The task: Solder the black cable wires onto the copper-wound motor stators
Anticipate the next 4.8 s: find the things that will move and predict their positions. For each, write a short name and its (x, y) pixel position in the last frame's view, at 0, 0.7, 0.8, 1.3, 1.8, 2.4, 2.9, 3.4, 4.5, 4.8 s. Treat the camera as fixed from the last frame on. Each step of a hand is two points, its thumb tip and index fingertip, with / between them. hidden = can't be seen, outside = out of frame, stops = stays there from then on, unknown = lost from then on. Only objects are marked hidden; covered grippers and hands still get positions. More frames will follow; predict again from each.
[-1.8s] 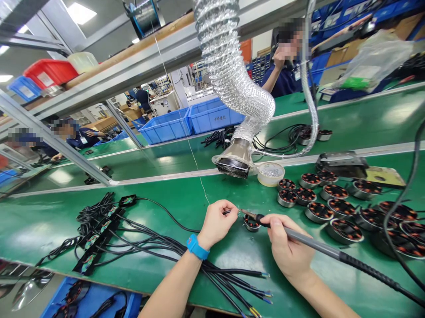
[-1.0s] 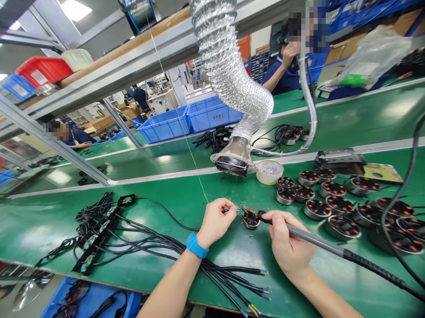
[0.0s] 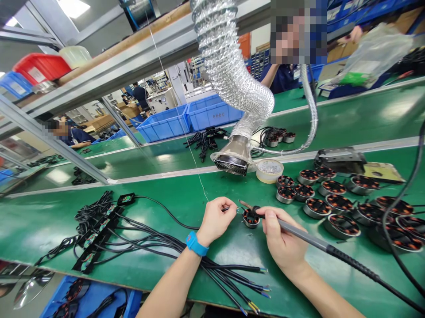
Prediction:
soldering iron: (287, 227) (250, 218) (250, 217) (250, 219) (288, 230) (287, 229) (289, 227) (250, 219) (248, 233) (262, 229)
left hand: (235, 207)/(236, 211) (234, 209)/(238, 214) (234, 210)/(239, 214) (235, 209)/(234, 215) (235, 209)/(233, 214) (235, 209)/(233, 214) (236, 209)/(234, 215) (237, 209)/(237, 216) (241, 222)/(237, 226) (241, 222)/(237, 225)
right hand: (266, 211)/(257, 211) (242, 211)/(232, 201) (242, 211)/(233, 203) (242, 214)/(232, 206) (270, 218)/(261, 219) (268, 216)/(259, 217) (271, 215)/(262, 216) (243, 215)/(233, 201) (249, 235)/(231, 222) (252, 229)/(246, 218)

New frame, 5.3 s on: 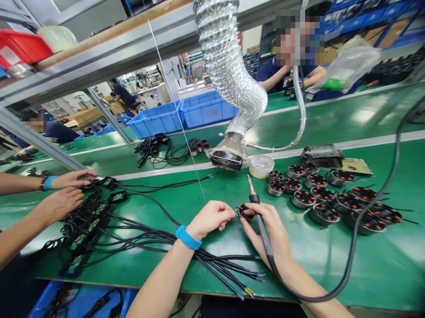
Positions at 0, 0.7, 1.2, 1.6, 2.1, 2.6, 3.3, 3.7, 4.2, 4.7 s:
soldering iron: (260, 216) (291, 248) (289, 247) (293, 244) (261, 217) (255, 215) (269, 220) (269, 222) (268, 223) (262, 217)
copper-wound motor stator: (246, 212) (246, 213) (246, 213) (246, 213) (247, 212) (246, 215) (253, 217) (253, 219) (251, 215) (250, 215)
black cable with controller box: (163, 208) (165, 208) (165, 209) (165, 209) (165, 208) (164, 212) (169, 213) (192, 230) (167, 210) (161, 211)
left hand: (237, 214)/(233, 219) (239, 215)/(237, 220) (240, 214)/(237, 219) (240, 214)/(237, 219) (241, 214)/(237, 219) (235, 212)/(231, 218) (255, 207)/(249, 210) (256, 215)/(240, 220) (261, 217)/(245, 221) (253, 212)/(244, 217)
right hand: (247, 217)/(247, 205) (282, 236)/(270, 237) (278, 234)/(267, 235) (283, 233)/(271, 232) (250, 219)/(248, 197) (252, 222)/(245, 203) (256, 225)/(259, 204) (258, 228)/(260, 206) (255, 221)/(256, 203) (249, 212)/(247, 199)

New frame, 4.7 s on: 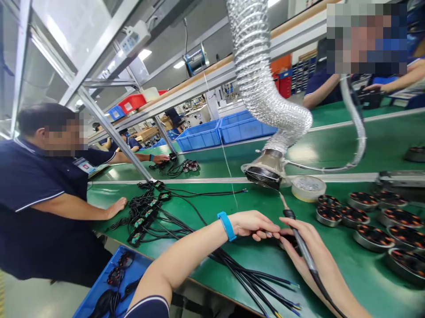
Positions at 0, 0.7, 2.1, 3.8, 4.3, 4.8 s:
soldering iron: (300, 242) (289, 238) (284, 240) hidden hidden hidden
copper-wound motor stator: (288, 240) hidden hidden (273, 254) stops
black cable with controller box: (203, 194) (203, 194) (203, 194) (198, 194) (199, 209) (201, 214)
left hand: (288, 233)/(279, 238) (280, 235)/(269, 239) (268, 234)/(265, 241) (228, 192)/(225, 192) (235, 219)/(233, 218) (241, 236)/(230, 233)
right hand: (284, 234)/(282, 220) (279, 234)/(271, 221) (275, 239)/(267, 224) unknown

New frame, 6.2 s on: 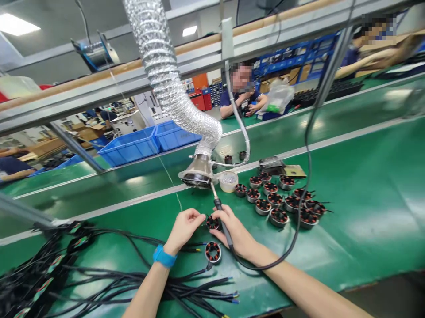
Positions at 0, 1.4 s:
left hand: (207, 214)/(203, 221) (202, 255)/(199, 248)
right hand: (216, 229)/(213, 219) (217, 238)/(216, 225)

